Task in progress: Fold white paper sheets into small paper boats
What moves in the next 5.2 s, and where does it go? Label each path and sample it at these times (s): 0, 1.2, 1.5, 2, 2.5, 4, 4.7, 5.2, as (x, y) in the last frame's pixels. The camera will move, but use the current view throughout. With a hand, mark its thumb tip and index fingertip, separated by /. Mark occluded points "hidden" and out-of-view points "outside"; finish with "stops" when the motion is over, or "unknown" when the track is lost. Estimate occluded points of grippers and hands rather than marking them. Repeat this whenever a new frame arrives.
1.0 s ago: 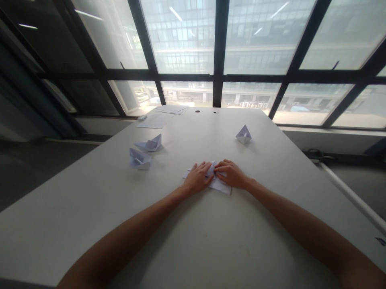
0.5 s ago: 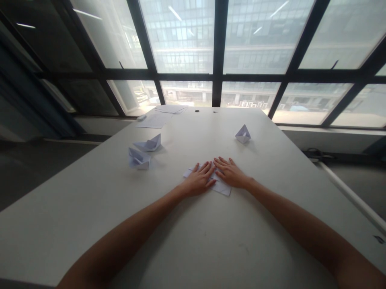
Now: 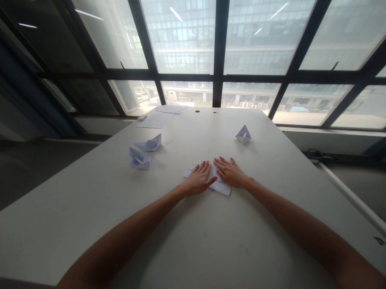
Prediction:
folded white paper sheet: (213, 177) (218, 176) (218, 177) (218, 172) (212, 168) stops
left hand: (216, 178)/(211, 165) (215, 186)/(219, 172) (215, 188)/(221, 172) (216, 187)/(218, 171) (214, 178)/(214, 168) (214, 177)/(212, 163) (208, 174)/(205, 162) (209, 175)/(206, 162)
right hand: (218, 171)/(212, 162) (219, 170)/(216, 170) (219, 171)/(214, 164) (223, 164)/(219, 158) (216, 176)/(214, 172) (211, 175)/(208, 162) (215, 174)/(212, 162) unknown

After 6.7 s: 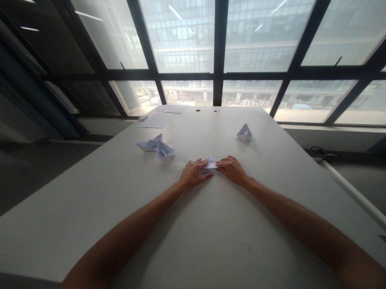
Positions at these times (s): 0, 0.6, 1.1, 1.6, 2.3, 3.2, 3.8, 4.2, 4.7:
folded white paper sheet: (211, 166) (209, 157) (213, 163) (211, 163) (212, 162) (212, 154) (226, 152) stops
left hand: (212, 175)/(210, 162) (198, 163)/(205, 158) (216, 174)/(212, 161) (214, 173)/(209, 161) (205, 169)/(203, 159) (203, 160)/(201, 158) (209, 162)/(205, 157) (209, 162)/(207, 163) (210, 163)/(209, 164)
right hand: (217, 169)/(214, 166) (226, 160)/(219, 158) (227, 167)/(219, 161) (214, 173)/(214, 161) (222, 166)/(223, 160) (227, 155)/(229, 150) (222, 159)/(224, 155) stops

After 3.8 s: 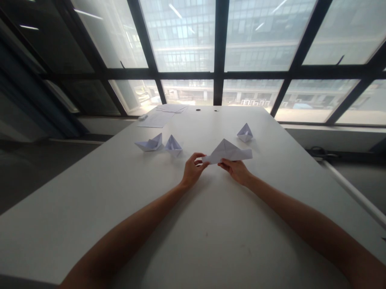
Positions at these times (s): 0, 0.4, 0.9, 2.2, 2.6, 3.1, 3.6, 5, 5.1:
left hand: (210, 162)/(205, 157) (209, 162)/(207, 163) (210, 163)/(209, 164) (210, 164)/(212, 162) (211, 164)/(213, 161) (211, 166)/(214, 163) (208, 160)/(204, 155) (212, 162)/(212, 166) (210, 161)/(210, 165)

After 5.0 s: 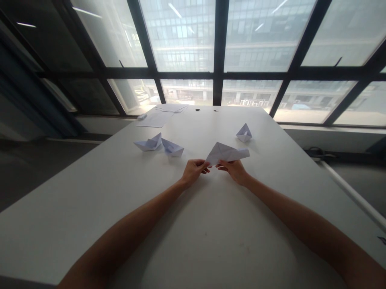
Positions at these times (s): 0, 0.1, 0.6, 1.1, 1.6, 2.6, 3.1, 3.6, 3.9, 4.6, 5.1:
folded white paper sheet: (223, 153) (220, 153) (216, 153) (215, 154) (215, 152) (213, 150) (214, 151) (215, 151) (215, 155) (215, 163) (214, 164)
left hand: (212, 162)/(211, 166) (209, 161)/(209, 165) (205, 160)/(204, 164) (205, 160)/(203, 164) (206, 160)/(204, 164) (204, 158)/(202, 162) (204, 159)/(203, 163) (203, 159)/(205, 159) (203, 162)/(202, 153) (204, 167)/(206, 163) (203, 165)/(207, 159)
right hand: (220, 161)/(222, 158) (226, 156)/(225, 156) (237, 154)/(235, 152) (235, 155)/(233, 151) (236, 157)/(237, 151) (232, 153)/(231, 154) (234, 150)/(233, 152) (234, 151)/(236, 158) (234, 154)/(232, 148) (232, 159)/(233, 161) (230, 159)/(230, 161)

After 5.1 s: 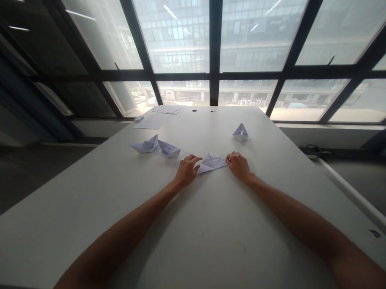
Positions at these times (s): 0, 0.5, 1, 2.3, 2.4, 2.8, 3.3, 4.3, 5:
folded white paper sheet: (211, 164) (211, 165) (211, 164) (209, 166) (209, 166) (211, 168) (208, 170) stops
left hand: (199, 166)/(203, 159) (211, 176)/(211, 162) (211, 175)/(207, 160) (202, 161)/(203, 153) (202, 161)/(203, 153) (201, 164)/(205, 157) (192, 163)/(202, 155) (213, 177)/(214, 162) (214, 179)/(210, 162)
right hand: (227, 159)/(227, 161) (212, 169)/(212, 158) (220, 166)/(224, 156) (215, 166)/(214, 155) (216, 165)/(213, 157) (220, 161)/(212, 155) (222, 166)/(209, 160) (211, 173)/(207, 161) (217, 171)/(211, 161)

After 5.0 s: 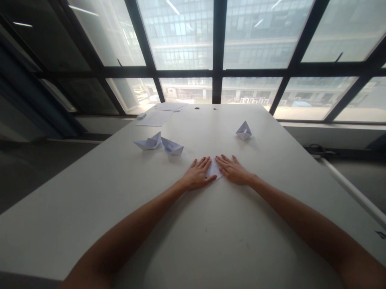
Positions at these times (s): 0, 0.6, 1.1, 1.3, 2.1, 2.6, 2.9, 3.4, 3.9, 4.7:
folded white paper sheet: (213, 169) (212, 170) (215, 172) (214, 172) (216, 168) (215, 171) (215, 172) (214, 174) (213, 176) (214, 157)
left hand: (216, 177)/(213, 160) (218, 179)/(213, 159) (217, 184)/(216, 161) (216, 182)/(216, 162) (207, 163)/(210, 154) (211, 167)/(214, 161) (211, 168)/(210, 160) (211, 168)/(212, 163) (211, 165)/(210, 159) (204, 154)/(205, 148)
right hand: (220, 169)/(213, 159) (213, 173)/(211, 159) (218, 171)/(212, 160) (218, 171)/(212, 159) (222, 162)/(219, 159) (218, 166)/(213, 162) (218, 167)/(215, 161) (218, 168)/(214, 158) (217, 166)/(215, 163) (222, 156)/(222, 157)

